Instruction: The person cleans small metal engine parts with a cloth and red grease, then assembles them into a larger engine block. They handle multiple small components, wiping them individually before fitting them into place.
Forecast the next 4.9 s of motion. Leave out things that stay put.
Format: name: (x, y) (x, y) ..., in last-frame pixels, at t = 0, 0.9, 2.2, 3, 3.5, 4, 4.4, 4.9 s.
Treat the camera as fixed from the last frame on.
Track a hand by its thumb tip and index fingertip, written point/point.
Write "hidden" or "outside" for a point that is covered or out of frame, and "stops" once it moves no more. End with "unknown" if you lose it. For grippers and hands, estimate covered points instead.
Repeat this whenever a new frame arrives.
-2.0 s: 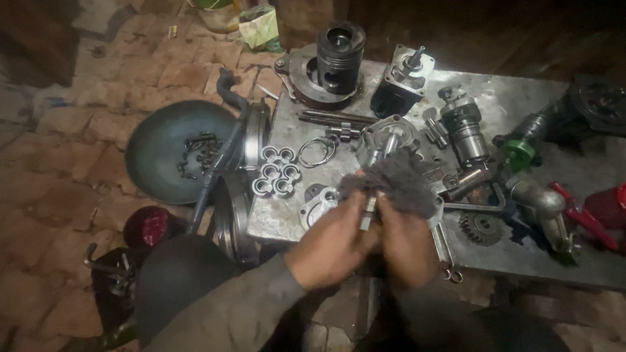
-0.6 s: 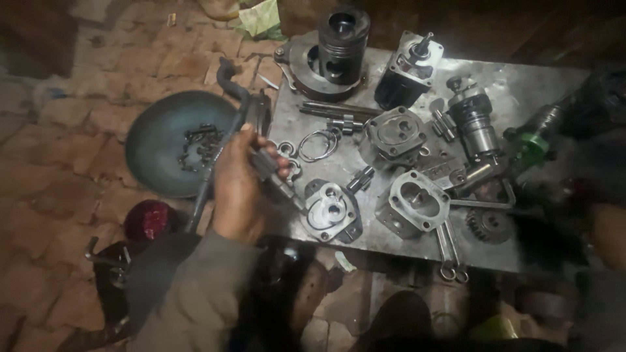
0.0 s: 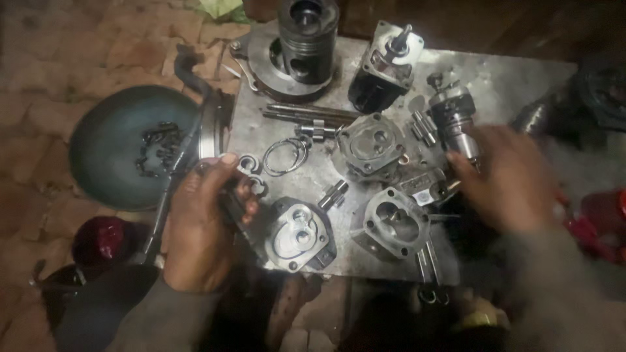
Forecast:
dark grey cleaning cloth: hidden hidden (368, 217) (493, 232) stops
long steel gear shaft: (235, 210) (272, 252) (313, 257) (315, 291) (347, 284) (371, 255) (366, 254) (350, 246)
short steel gear shaft: (424, 127) (445, 131) hidden (345, 219) (353, 244) (371, 234) (342, 220) (342, 220)
left hand: (229, 159)/(238, 174) (297, 206)/(304, 190) (345, 269)/(350, 236) (346, 230)/(345, 236) (352, 235)/(353, 237) (360, 235)/(347, 218) (336, 252)/(338, 222) (182, 234)/(185, 196)
right hand: (454, 162)/(472, 134) (424, 140)/(457, 118) (393, 230)/(398, 191) (366, 278)/(376, 232) (340, 307)/(338, 285) (381, 261)/(381, 252) (375, 261)/(390, 258) (359, 265)/(374, 251)

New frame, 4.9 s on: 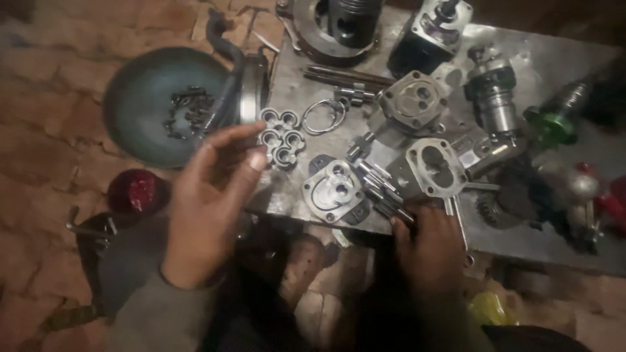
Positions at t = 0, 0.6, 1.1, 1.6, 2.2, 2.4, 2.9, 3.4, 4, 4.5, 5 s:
long steel gear shaft: (387, 201) (400, 220) stops
silver figure-eight bushing block: (339, 182) (338, 187) (335, 187) (337, 187) (339, 190) (339, 190) (346, 191) (396, 193) (354, 202) (341, 210) (332, 242)
left hand: (258, 160)/(256, 129) (305, 205)/(297, 180) (301, 207)/(294, 183) (312, 212)/(308, 189) (308, 212)/(302, 189) (310, 214)/(304, 189) (309, 212)/(300, 189) (315, 214)/(307, 190) (334, 239)/(322, 194) (318, 222)/(318, 208) (328, 221)/(324, 183)
right hand: (395, 221)/(409, 208) (328, 208)/(346, 189) (340, 242)/(347, 237) (343, 211)/(353, 195) (347, 337)/(356, 334) (367, 230)/(379, 211) (337, 208)/(355, 182) (414, 189)/(390, 180) (366, 207)/(367, 184) (342, 221)/(351, 177) (370, 208)/(365, 200)

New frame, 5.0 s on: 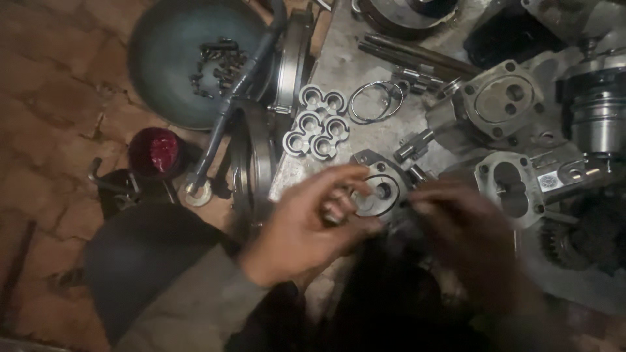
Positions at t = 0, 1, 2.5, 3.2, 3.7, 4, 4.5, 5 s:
dark grey cleaning cloth: (599, 227) (599, 227) (599, 227) (528, 213) (472, 202) (521, 195) (505, 202) (617, 205)
silver figure-eight bushing block: (361, 232) (330, 287) (394, 224) (393, 169) (389, 206) (406, 197) (404, 187) (370, 171)
left hand: (366, 220)/(368, 172) (318, 191)/(313, 174) (375, 231)/(387, 187) (387, 204)/(381, 178) (398, 234)/(404, 205) (405, 220)/(398, 204) (391, 208)/(393, 200) (355, 198)/(355, 175)
right hand: (416, 205)/(412, 193) (321, 273)/(320, 255) (405, 262)/(442, 212) (577, 178)/(611, 141) (467, 220)/(539, 176) (524, 217)/(532, 164) (498, 207)/(530, 164) (565, 201)/(592, 158)

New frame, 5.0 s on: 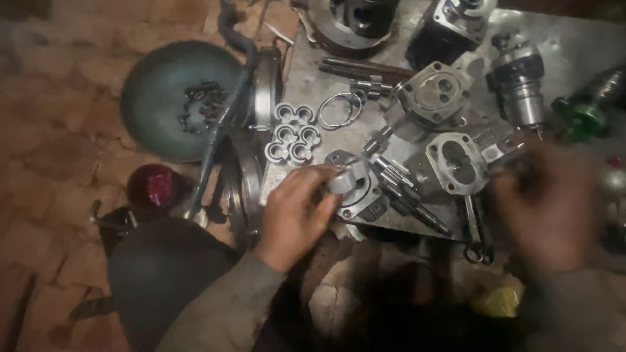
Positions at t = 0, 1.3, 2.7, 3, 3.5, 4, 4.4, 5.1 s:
dark grey cleaning cloth: (533, 176) (554, 200) stops
long steel gear shaft: (411, 200) (411, 200) (411, 200) (411, 200) (403, 197) (419, 211) (432, 205) (445, 206)
silver figure-eight bushing block: (347, 179) (388, 179) (358, 194) (355, 197) (346, 187) (323, 162) (138, 257) (152, 242)
left hand: (334, 196)/(331, 175) (345, 194)/(338, 170) (350, 220)/(338, 180) (348, 217)/(340, 184) (345, 205)/(331, 179) (308, 167)/(318, 164) (150, 279)/(122, 253) (192, 301)/(166, 281)
right hand: (495, 178)/(507, 143) (395, 189)/(379, 195) (395, 216)/(398, 190) (401, 218)/(401, 190) (403, 214)/(406, 181) (428, 192)/(403, 178) (447, 180)/(422, 169) (451, 181)/(434, 162)

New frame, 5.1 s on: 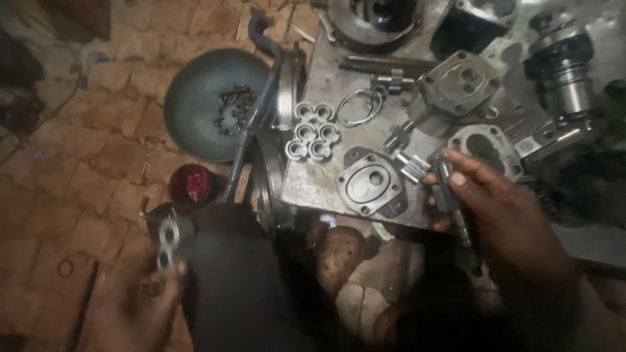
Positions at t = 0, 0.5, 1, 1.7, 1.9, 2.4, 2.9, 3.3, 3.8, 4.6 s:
long steel gear shaft: (453, 205) (460, 197) (473, 183) (434, 157) (469, 143) (471, 191) (503, 204) (468, 205) (470, 183) (456, 165)
silver figure-eight bushing block: (170, 244) (359, 181) (365, 189) (361, 185) stops
left hand: (206, 299)/(183, 281) (358, 205)/(344, 175) (359, 213)/(349, 184) (410, 246)/(421, 224) (370, 237)/(383, 241) (435, 207)/(453, 199) (395, 187)/(388, 205) (464, 272)/(468, 248) (391, 254)/(349, 147) (364, 223)/(340, 160)
right hand: (455, 180)/(440, 160) (469, 166)/(460, 144) (479, 154)/(495, 112) (450, 123)/(461, 91) (503, 114)/(530, 66) (498, 174)/(518, 119) (543, 176)/(538, 134) (486, 187)/(505, 131) (480, 163)/(505, 122) (461, 152)/(490, 110)

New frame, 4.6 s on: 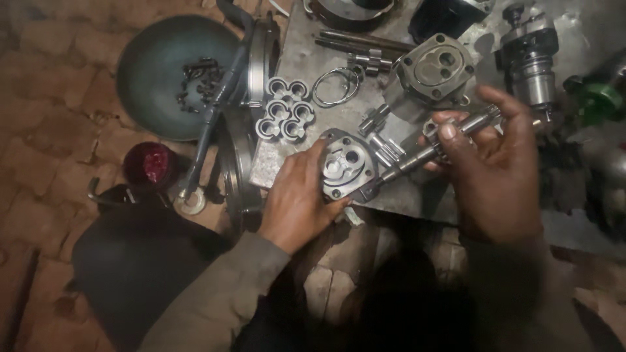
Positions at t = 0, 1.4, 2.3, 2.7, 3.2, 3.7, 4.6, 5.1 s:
long steel gear shaft: (440, 145) (351, 183) (342, 207) (329, 205) (329, 209) (350, 203) stops
silver figure-eight bushing block: (343, 162) (342, 184) (337, 195) (334, 193) (335, 195) (339, 193) stops
flanged metal pump cover plate: (346, 168) (341, 192) (334, 201) (334, 199) (336, 199) (342, 199) stops
left hand: (343, 203)/(321, 137) (330, 212)/(342, 218) (302, 200)/(319, 206) (324, 204)/(328, 213) (315, 200)/(325, 218) (316, 200)/(324, 217) (322, 198)/(325, 217) (322, 198)/(327, 216)
right hand: (449, 131)/(478, 90) (348, 192)/(357, 149) (342, 221)/(339, 185) (337, 220)/(328, 183) (331, 223)/(317, 188) (365, 187)/(368, 135) (397, 173)/(414, 144) (405, 140)/(412, 138)

